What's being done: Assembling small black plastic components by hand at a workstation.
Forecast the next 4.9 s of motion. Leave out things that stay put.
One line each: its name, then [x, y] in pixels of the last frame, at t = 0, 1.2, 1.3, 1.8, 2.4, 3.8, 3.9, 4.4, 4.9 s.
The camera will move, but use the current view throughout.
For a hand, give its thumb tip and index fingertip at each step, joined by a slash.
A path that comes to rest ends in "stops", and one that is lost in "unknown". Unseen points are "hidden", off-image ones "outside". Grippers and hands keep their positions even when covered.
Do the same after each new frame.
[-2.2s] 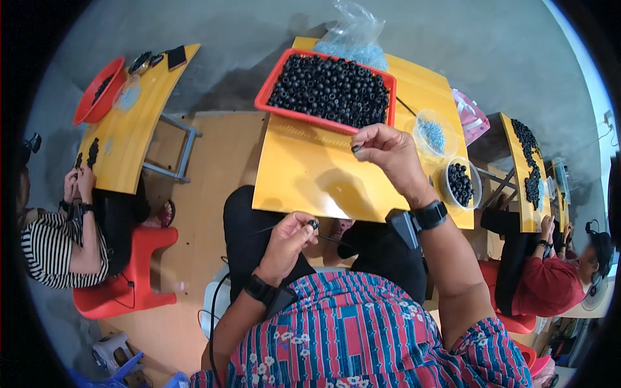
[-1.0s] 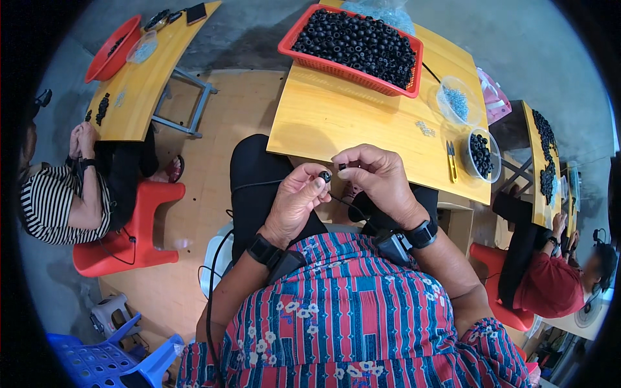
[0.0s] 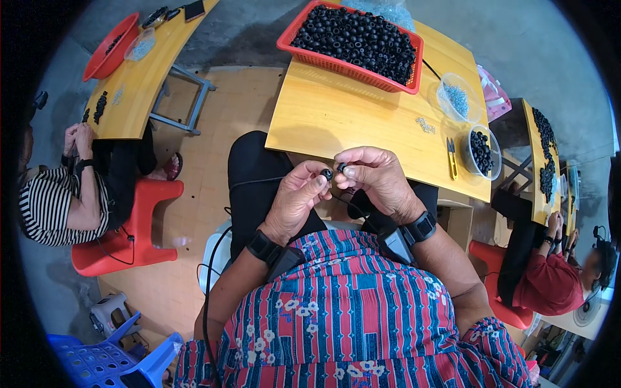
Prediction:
right hand: [347, 169]/[339, 158] [342, 175]/[335, 166] [342, 175]/[336, 166] [341, 177]/[336, 169] [338, 179]/[333, 169] [340, 171]/[325, 159] stops

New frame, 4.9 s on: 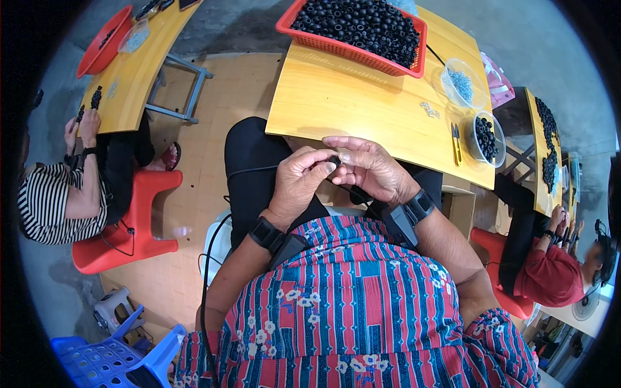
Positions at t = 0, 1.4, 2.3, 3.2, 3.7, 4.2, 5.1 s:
right hand: [344, 152]/[327, 143] [346, 157]/[333, 158] [344, 158]/[337, 156] [341, 151]/[337, 148] [337, 154]/[332, 150] [341, 153]/[330, 155] [345, 155]/[333, 162]

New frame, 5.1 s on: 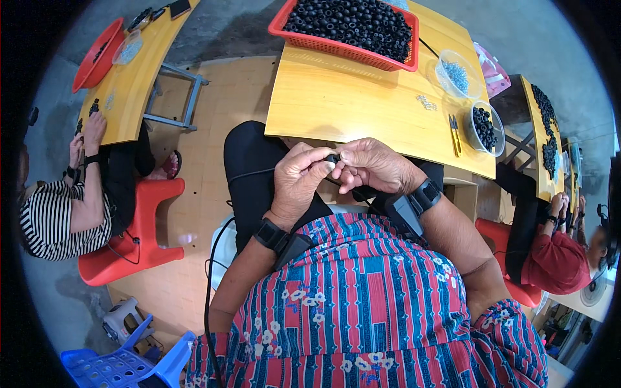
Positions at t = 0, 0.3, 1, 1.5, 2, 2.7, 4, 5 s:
left hand: [331, 165]/[332, 152] [330, 165]/[332, 152] [322, 152]/[331, 137] [323, 154]/[330, 137] [323, 157]/[328, 151] [330, 161]/[333, 146] [331, 169]/[332, 161] [334, 163]/[336, 145]
right hand: [344, 154]/[333, 161] [342, 152]/[329, 161] [335, 165]/[332, 144] [333, 166]/[332, 148] [335, 167]/[334, 151] [338, 157]/[334, 156] [343, 155]/[338, 173] [340, 153]/[330, 163]

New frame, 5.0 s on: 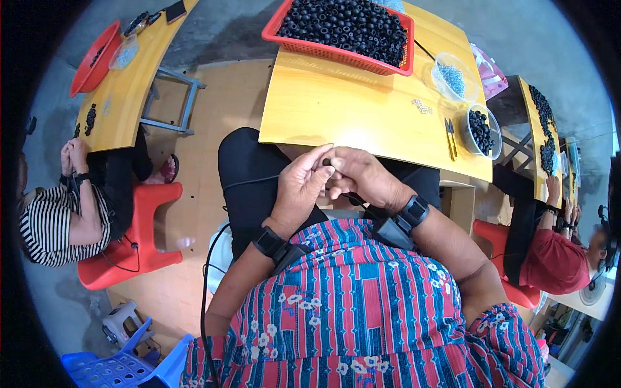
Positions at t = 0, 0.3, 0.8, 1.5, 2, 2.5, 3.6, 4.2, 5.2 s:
round black plastic cap: [327, 163] [330, 163] [325, 161] [323, 159] [322, 159] [323, 161] [327, 162] [328, 164] [352, 151]
left hand: [328, 169]/[331, 151] [326, 170]/[328, 158] [324, 167]/[325, 159] [321, 164]/[322, 156] [321, 164]/[322, 157] [322, 166]/[324, 158] [332, 169]/[332, 146] [334, 173]/[334, 147] [312, 152]/[319, 131]
right hand: [334, 159]/[324, 169] [341, 154]/[331, 167] [335, 157]/[326, 162] [332, 154]/[327, 154] [332, 155]/[326, 154] [334, 154]/[328, 154] [328, 168]/[323, 161] [329, 174]/[326, 162] [365, 142]/[344, 156]

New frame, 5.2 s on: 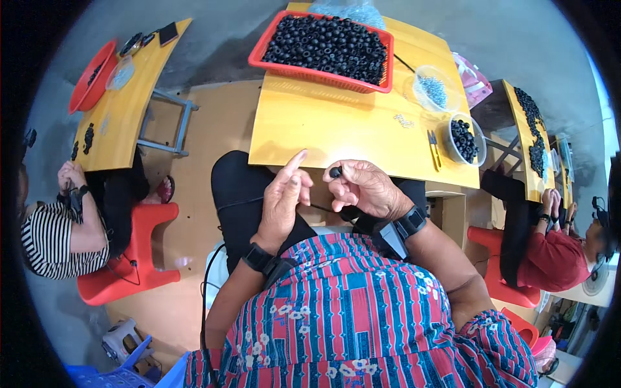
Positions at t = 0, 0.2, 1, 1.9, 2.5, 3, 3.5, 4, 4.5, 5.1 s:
round black plastic cap: [336, 173] [353, 163] hidden hidden hidden hidden hidden hidden hidden hidden
round black plastic cap: hidden hidden hidden hidden [340, 109] [315, 173] [306, 171] [308, 181] stops
left hand: [298, 175]/[305, 154] [299, 174]/[308, 158] [309, 186]/[316, 169] [313, 188]/[320, 171] [309, 182]/[315, 160] [312, 182]/[312, 159] [302, 178]/[305, 164] [304, 182]/[312, 174] stops
right hand: [347, 163]/[328, 178] [366, 153]/[342, 167] [463, 137]/[473, 132] [350, 77]/[348, 68] [346, 106]/[345, 115] [323, 167]/[319, 178] [317, 177]/[315, 167] [315, 184]/[309, 172] [362, 83]/[360, 83] [363, 80]/[362, 81]

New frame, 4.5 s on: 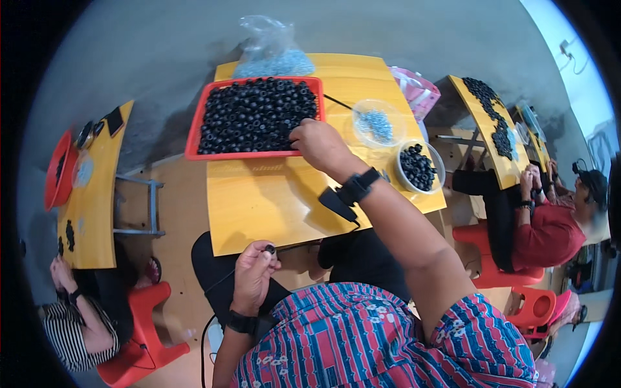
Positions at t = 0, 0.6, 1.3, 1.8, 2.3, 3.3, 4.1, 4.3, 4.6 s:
small black plastic insert: hidden hidden [285, 237] [282, 249] [277, 254] hidden hidden hidden hidden
left hand: [267, 252]/[269, 245] [267, 255]/[268, 247] [270, 261]/[271, 253] [269, 264]/[271, 255] [268, 265]/[271, 255] [268, 260]/[270, 253] unknown
right hand: [297, 143]/[296, 143] [299, 137]/[299, 138] [291, 239]/[281, 231] [288, 250]/[278, 245] [282, 254]/[274, 248] [348, 168]/[350, 163] [340, 180]/[341, 174] [342, 179]/[343, 173] [336, 175]/[339, 169]

